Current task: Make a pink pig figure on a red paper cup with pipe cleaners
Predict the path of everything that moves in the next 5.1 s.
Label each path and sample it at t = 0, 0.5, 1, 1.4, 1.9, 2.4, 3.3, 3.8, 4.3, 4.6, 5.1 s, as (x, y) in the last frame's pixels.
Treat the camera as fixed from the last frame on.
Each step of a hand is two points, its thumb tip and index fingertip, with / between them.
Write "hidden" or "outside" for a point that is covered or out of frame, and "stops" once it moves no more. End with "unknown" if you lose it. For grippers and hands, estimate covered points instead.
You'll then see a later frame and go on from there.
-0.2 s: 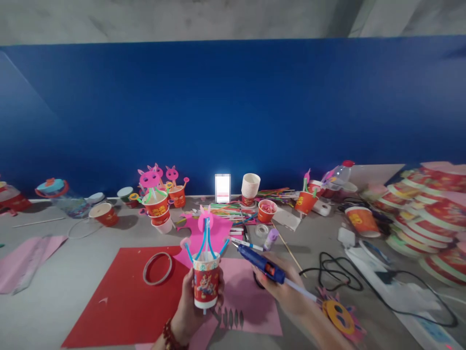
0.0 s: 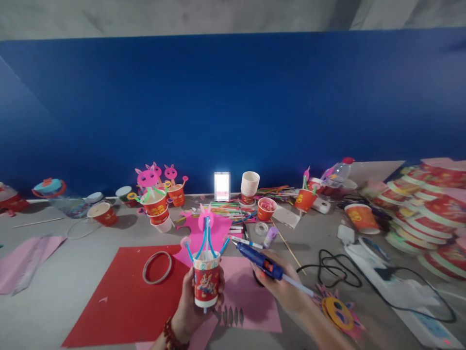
red paper cup with pink pig figure and blue arms: (206, 277) (206, 277) (207, 277) (206, 277) (206, 276) (206, 277) (221, 288) stops
blue hot glue gun: (262, 262) (261, 260) (261, 259) (261, 259) (259, 260) (258, 265) (251, 273) stops
left hand: (198, 266)/(219, 268) (198, 264)/(218, 267) (198, 264)/(219, 268) (198, 264)/(219, 266) (198, 265)/(218, 267) (198, 264)/(218, 266) (213, 275)/(225, 278) stops
right hand: (256, 266)/(255, 266) (256, 264)/(252, 257) (256, 263)/(254, 257) (257, 263)/(254, 258) (256, 264)/(253, 260) (255, 268)/(256, 272) (245, 276)/(250, 284) (242, 275)/(239, 275) (242, 274)/(247, 283) (242, 274)/(243, 278) (243, 277)/(250, 286)

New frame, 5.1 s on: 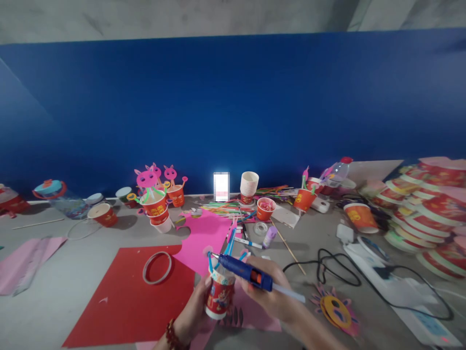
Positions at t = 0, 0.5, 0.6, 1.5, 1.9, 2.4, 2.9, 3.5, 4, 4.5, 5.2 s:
red paper cup with pink pig figure and blue arms: (221, 289) (220, 289) (220, 289) (219, 289) (214, 288) (209, 287) (213, 286) (216, 282) (211, 265) (221, 249) (224, 262)
blue hot glue gun: (248, 272) (247, 273) (247, 273) (246, 278) (254, 279) (310, 248) (309, 236) (296, 234) stops
left hand: (213, 276)/(224, 279) (212, 275)/(224, 279) (212, 275)/(224, 279) (211, 275)/(224, 280) (206, 270)/(223, 285) (202, 269)/(225, 278) (205, 273)/(221, 280) (205, 271)/(226, 278) (224, 280)/(210, 255) (226, 259)/(211, 239) (228, 272)/(215, 248)
right hand: (241, 277)/(249, 286) (241, 277)/(249, 286) (241, 277)/(250, 286) (241, 284)/(249, 290) (247, 285)/(245, 282) (302, 249)/(302, 245) (317, 245)/(312, 235) (303, 239)/(300, 231) (225, 277)/(226, 264) (237, 251)/(234, 250) (247, 244)/(247, 244)

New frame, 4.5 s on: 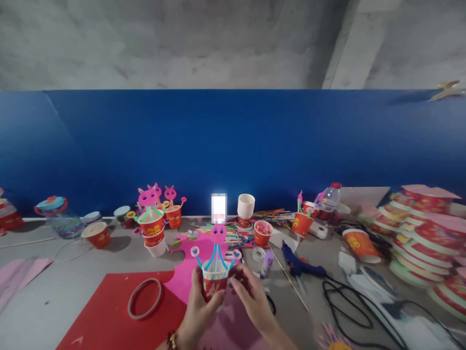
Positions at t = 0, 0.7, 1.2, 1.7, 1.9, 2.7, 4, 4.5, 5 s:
red paper cup with pink pig figure and blue arms: (216, 275) (218, 291) (219, 294) (219, 295) (219, 295) (220, 293) (219, 291) (218, 289) (215, 285)
left hand: (220, 287)/(206, 263) (222, 304)/(209, 274) (222, 309)/(206, 276) (223, 307)/(207, 275) (222, 308)/(208, 276) (222, 308)/(206, 275) (222, 307)/(205, 274) (221, 304)/(208, 273) (219, 297)/(208, 271)
right hand: (232, 277)/(229, 276) (242, 268)/(242, 269) (241, 267)/(241, 273) (248, 261)/(248, 269) (245, 264)/(248, 272) (244, 264)/(248, 273) (243, 266)/(246, 275) (249, 263)/(250, 271) (241, 270)/(240, 275)

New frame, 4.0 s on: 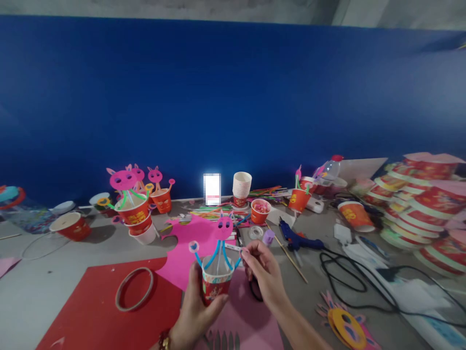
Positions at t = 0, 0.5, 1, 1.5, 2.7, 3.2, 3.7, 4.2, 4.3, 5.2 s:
red paper cup with pink pig figure and blue arms: (217, 276) (216, 273) (212, 270) (222, 269) (219, 277) (224, 271) (226, 265) (220, 273) (219, 273) (221, 268)
left hand: (221, 291)/(201, 259) (220, 288)/(204, 257) (217, 283)/(204, 256) (218, 289)/(209, 255) (197, 256)/(196, 244) (198, 254)/(197, 258) (178, 246)/(182, 266) (189, 254)/(190, 251) (190, 254)/(190, 252) (207, 278)/(210, 253)

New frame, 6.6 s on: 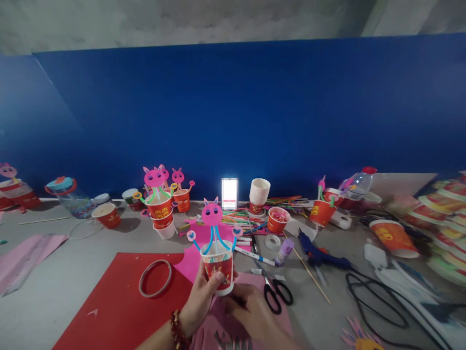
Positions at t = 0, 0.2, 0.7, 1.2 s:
right hand: (222, 301)/(218, 307) (224, 303)/(219, 310) (223, 303)/(225, 317) (222, 298)/(214, 293)

